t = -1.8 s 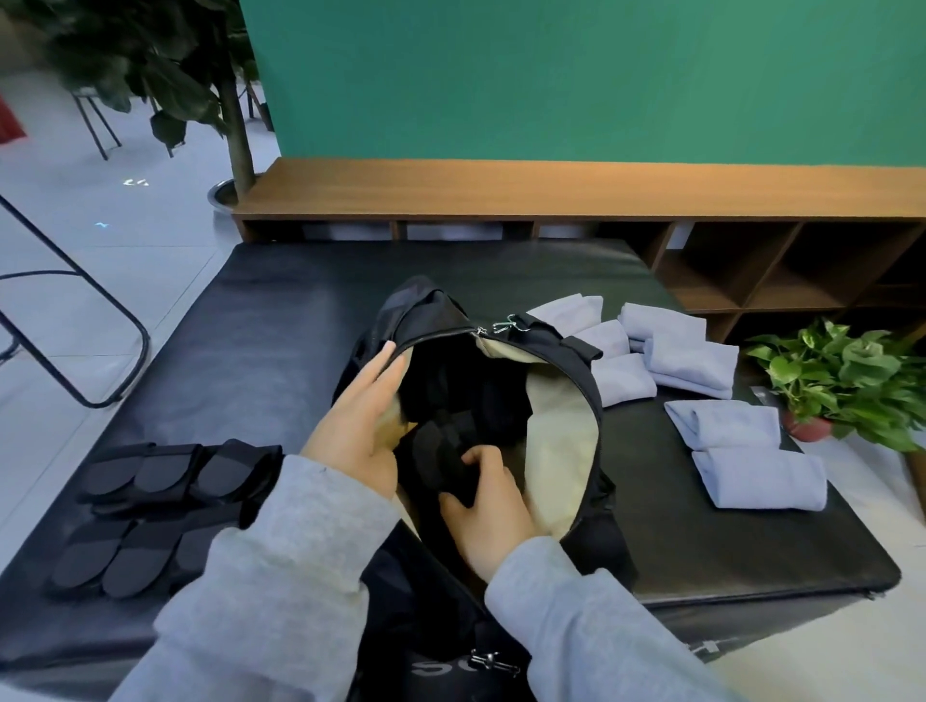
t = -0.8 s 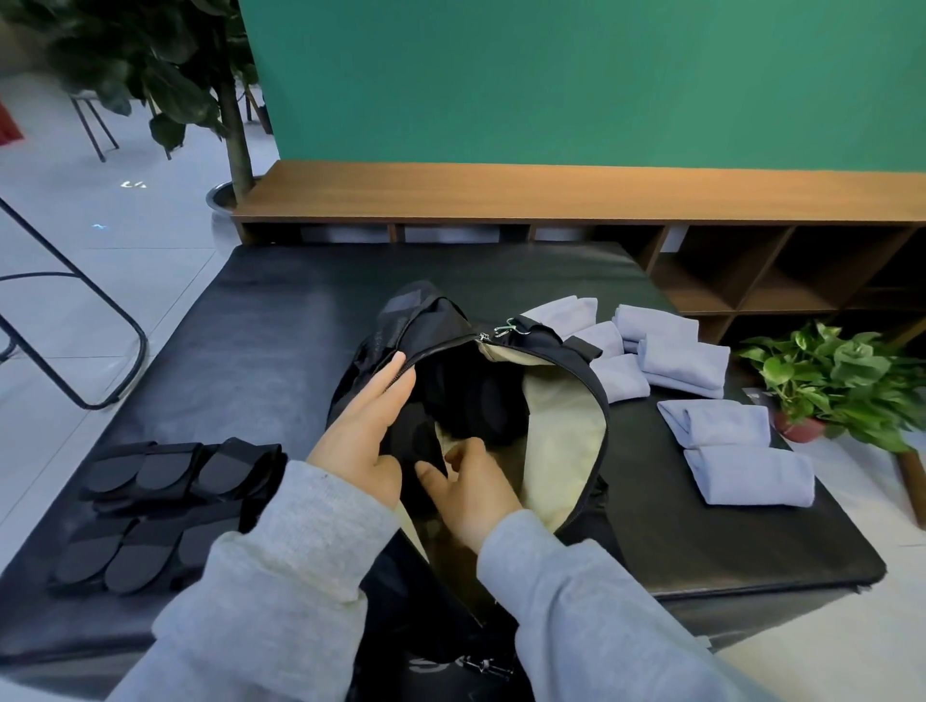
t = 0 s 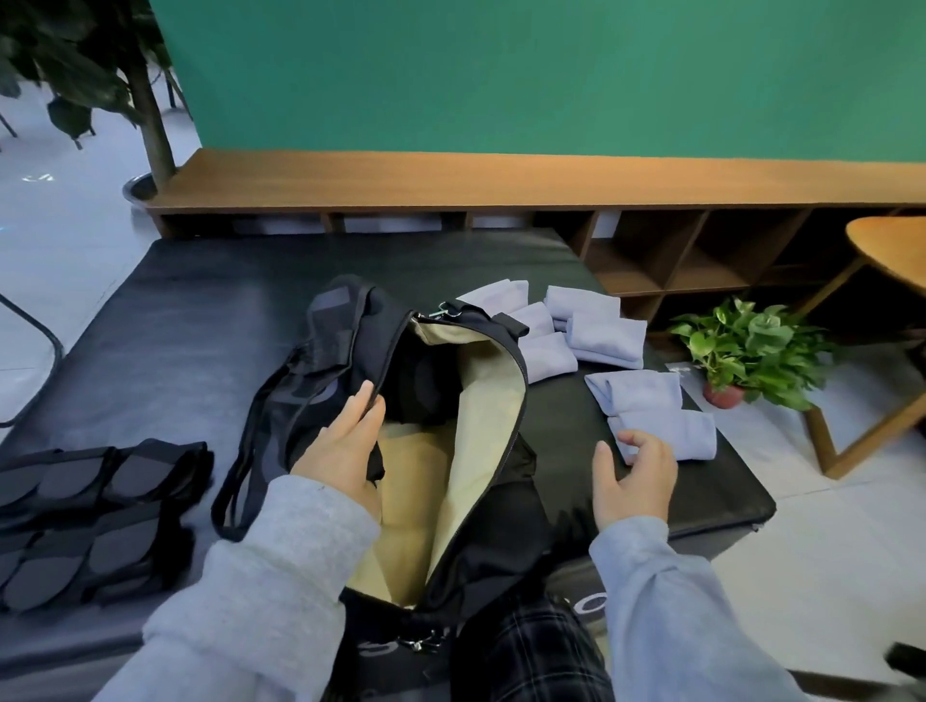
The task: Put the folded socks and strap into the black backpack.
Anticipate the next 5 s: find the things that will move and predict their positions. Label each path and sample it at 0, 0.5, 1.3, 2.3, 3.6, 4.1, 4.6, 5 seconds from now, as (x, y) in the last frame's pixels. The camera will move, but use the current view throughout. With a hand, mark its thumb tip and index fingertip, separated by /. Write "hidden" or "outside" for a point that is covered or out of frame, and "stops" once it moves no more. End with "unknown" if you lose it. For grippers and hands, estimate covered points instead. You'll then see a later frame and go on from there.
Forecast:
black backpack: (398, 463) (399, 455) (398, 454) (403, 440) (390, 477) (388, 481) (369, 488) (371, 477)
bundle of folded light gray socks: (651, 414) (651, 414) (648, 401) (639, 397) (568, 490) (524, 425) (404, 426) (405, 454)
left hand: (348, 465)/(377, 377) (356, 464)/(385, 377) (352, 462)/(380, 377) (363, 465)/(390, 380) (345, 456)/(366, 372) (329, 464)/(347, 365) (331, 477)/(338, 385) (320, 473)/(334, 384)
right hand: (599, 445)/(612, 438) (593, 452)/(647, 405) (628, 422)/(654, 395) (598, 413)/(620, 393) (575, 496)/(600, 447) (554, 439)/(525, 409) (407, 439)/(389, 419) (409, 473)/(383, 454)

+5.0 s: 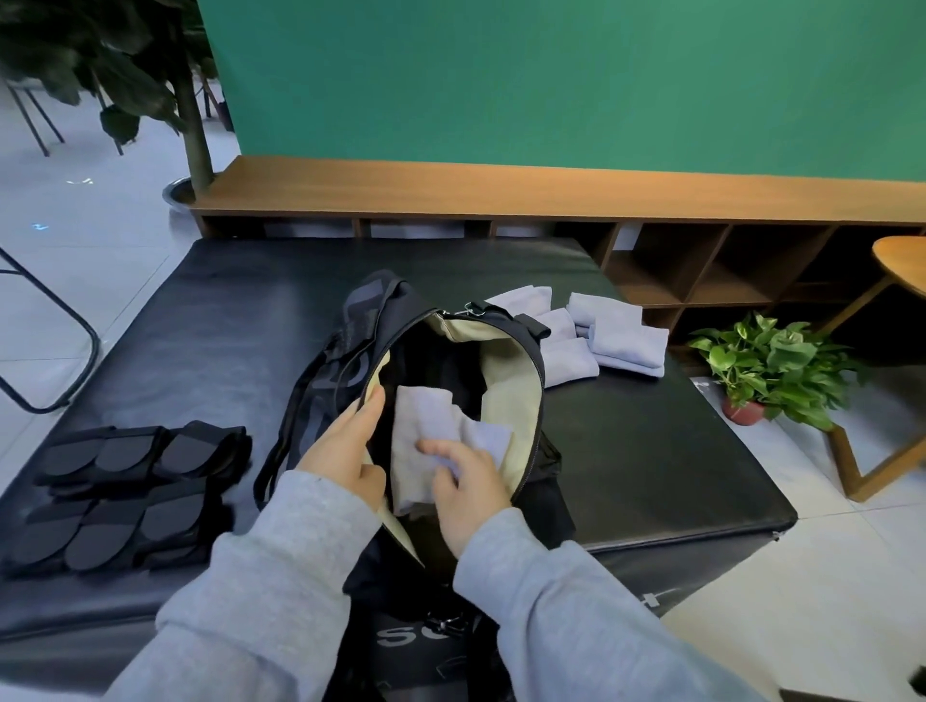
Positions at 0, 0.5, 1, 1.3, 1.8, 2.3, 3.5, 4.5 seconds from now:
black backpack: (412, 456) (416, 455) (419, 454) (417, 455) (413, 456) (394, 434) stops
bundle of folded light gray socks: (438, 441) (467, 431) (489, 466) (481, 467) (500, 436) (548, 408) (493, 425) (518, 426)
left hand: (360, 455)/(374, 372) (355, 456)/(366, 373) (345, 450)/(361, 367) (344, 442)/(371, 364) (389, 437)/(420, 386) (506, 445)/(517, 445) (484, 465)/(476, 428) (424, 477)/(456, 404)
right hand: (439, 461)/(415, 442) (486, 448)/(463, 416) (515, 467)/(504, 442) (486, 476)/(488, 448) (492, 450)/(524, 387) (576, 432)/(554, 398) (525, 440)/(538, 404) (541, 437)/(551, 413)

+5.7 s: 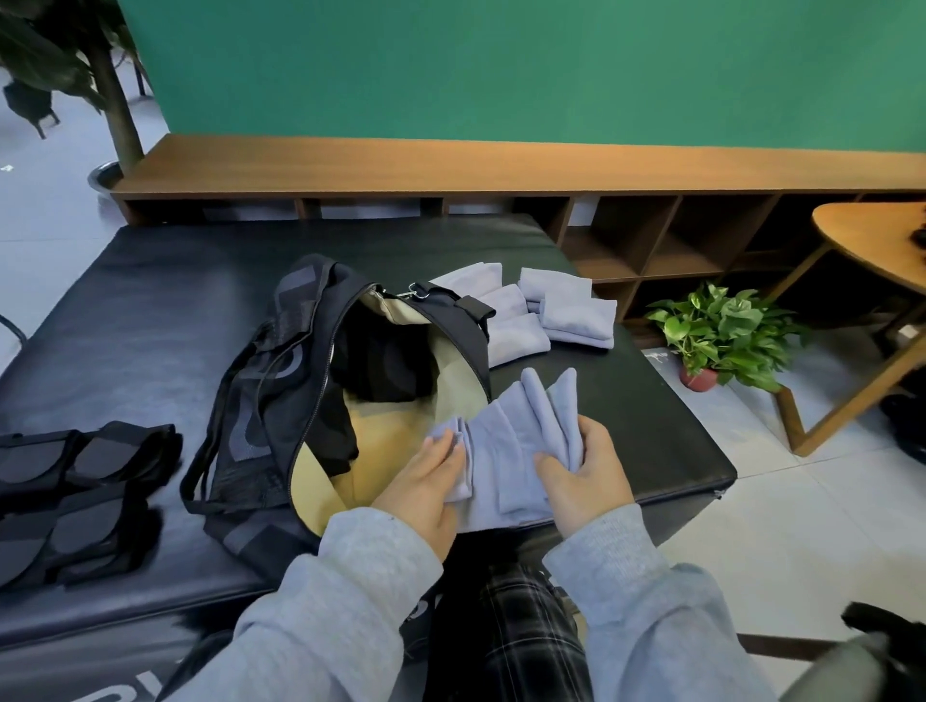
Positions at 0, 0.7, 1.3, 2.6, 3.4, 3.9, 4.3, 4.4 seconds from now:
black backpack: (340, 420) (340, 420) (340, 420) (340, 420) (360, 432) (357, 421) stops
bundle of folded light gray socks: (509, 452) (508, 458) (504, 416) (449, 454) (366, 416) (375, 411) (376, 400) (369, 396)
left hand: (456, 480)/(457, 426) (460, 489)/(472, 440) (475, 454)/(497, 399) (412, 459)/(433, 412) (299, 394)/(260, 336) (268, 384)/(266, 317) (272, 390)/(282, 323) (277, 391)/(288, 325)
right hand: (542, 453)/(550, 418) (549, 453)/(554, 418) (502, 449)/(524, 408) (466, 442)/(476, 411) (374, 418)/(363, 382) (395, 424)/(380, 384) (387, 433)/(387, 373) (382, 428)/(373, 371)

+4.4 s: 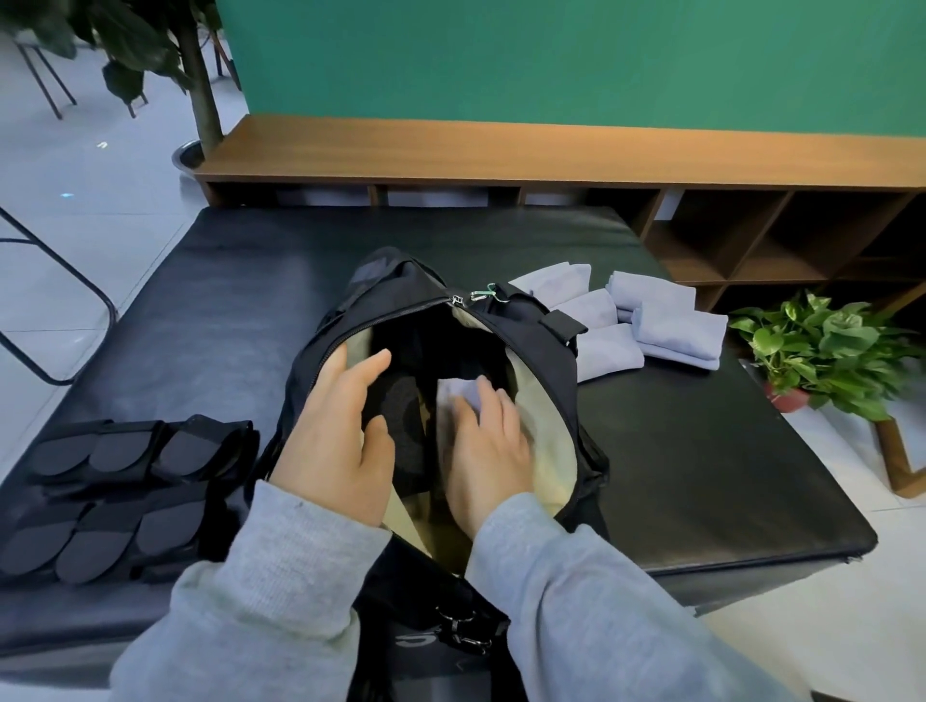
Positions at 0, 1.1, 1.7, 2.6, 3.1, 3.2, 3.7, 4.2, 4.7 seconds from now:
black backpack: (434, 434) (452, 450) (431, 357) stops
folded light gray sock: (608, 350) (608, 350) (619, 356) (684, 426) (684, 418) (684, 418) (682, 418) (676, 423) (678, 425)
folded light gray sock: (589, 310) (589, 310) (589, 310) (589, 310) (599, 305) (599, 307) (591, 313) (602, 376) (675, 353)
left hand: (371, 411)/(386, 338) (386, 407)/(382, 351) (424, 417)/(420, 362) (633, 399)/(640, 337) (602, 332)/(597, 313) (593, 334)/(589, 313) (570, 334)/(571, 321) (588, 356)/(562, 349) (656, 341)/(642, 345)
right hand: (467, 448)/(460, 384) (587, 405)/(589, 363) (578, 382)/(571, 361) (680, 436)/(648, 436) (676, 436)/(664, 426) (676, 437)/(665, 428) (671, 440)/(661, 428) (682, 440)/(658, 434) (682, 438)/(688, 421)

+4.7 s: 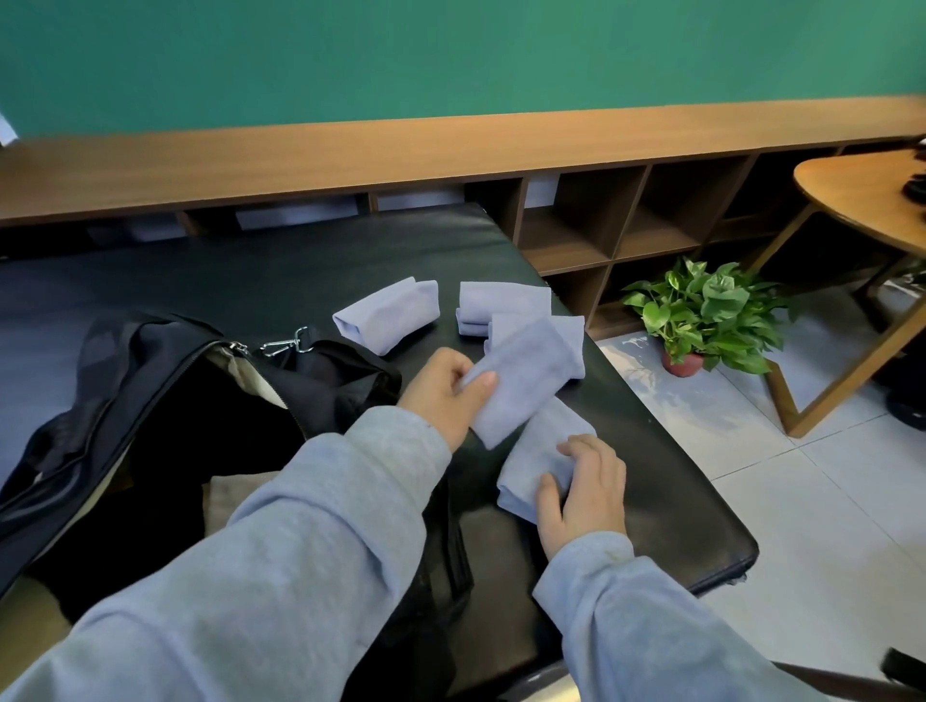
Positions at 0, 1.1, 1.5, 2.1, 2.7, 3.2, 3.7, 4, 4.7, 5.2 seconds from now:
black backpack: (195, 463) (195, 463) (189, 588) (212, 578) (112, 625) (73, 678) outside outside outside outside
folded light gray sock: (543, 457) (437, 558) outside (170, 688) (123, 640) (255, 581) (274, 593) (249, 590) (264, 569) (278, 571)
folded light gray sock: (517, 381) (450, 513) (195, 670) (187, 631) (141, 590) (261, 542) (285, 557) (256, 561) (266, 545) (280, 555)
left hand: (490, 372)/(474, 380) (445, 557)/(428, 466) (44, 696)/(70, 633) outside outside outside (31, 698)/(129, 574) (265, 691)/(265, 533) (264, 637)/(288, 517) (264, 652)/(297, 532)
right hand: (544, 477)/(553, 450) (447, 577)/(467, 511) outside (227, 672)/(164, 663) (172, 629)/(115, 599) (283, 586)/(261, 531) (298, 617)/(291, 541) (243, 666)/(256, 572) (379, 594)/(393, 649) (385, 587)/(408, 674)

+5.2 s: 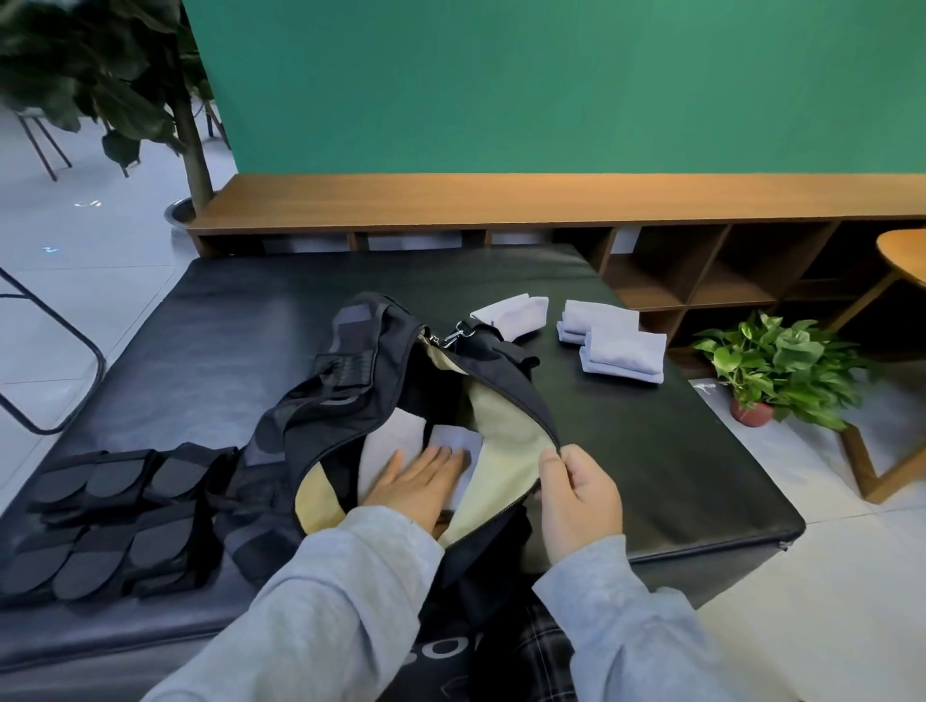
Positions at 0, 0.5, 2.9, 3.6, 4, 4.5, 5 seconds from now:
folded light gray sock: (512, 316) (512, 316) (507, 311) (525, 328) (560, 376) (606, 493) (591, 494)
left hand: (439, 510)/(463, 440) (438, 494)/(453, 425) (432, 493)/(452, 450) (433, 462)/(445, 423) unknown
right hand: (548, 451)/(565, 491) (573, 468)/(593, 509) (495, 332)/(493, 336) (519, 351)/(515, 359) (545, 416)/(558, 422) (610, 486)/(609, 457) (590, 508)/(580, 463)

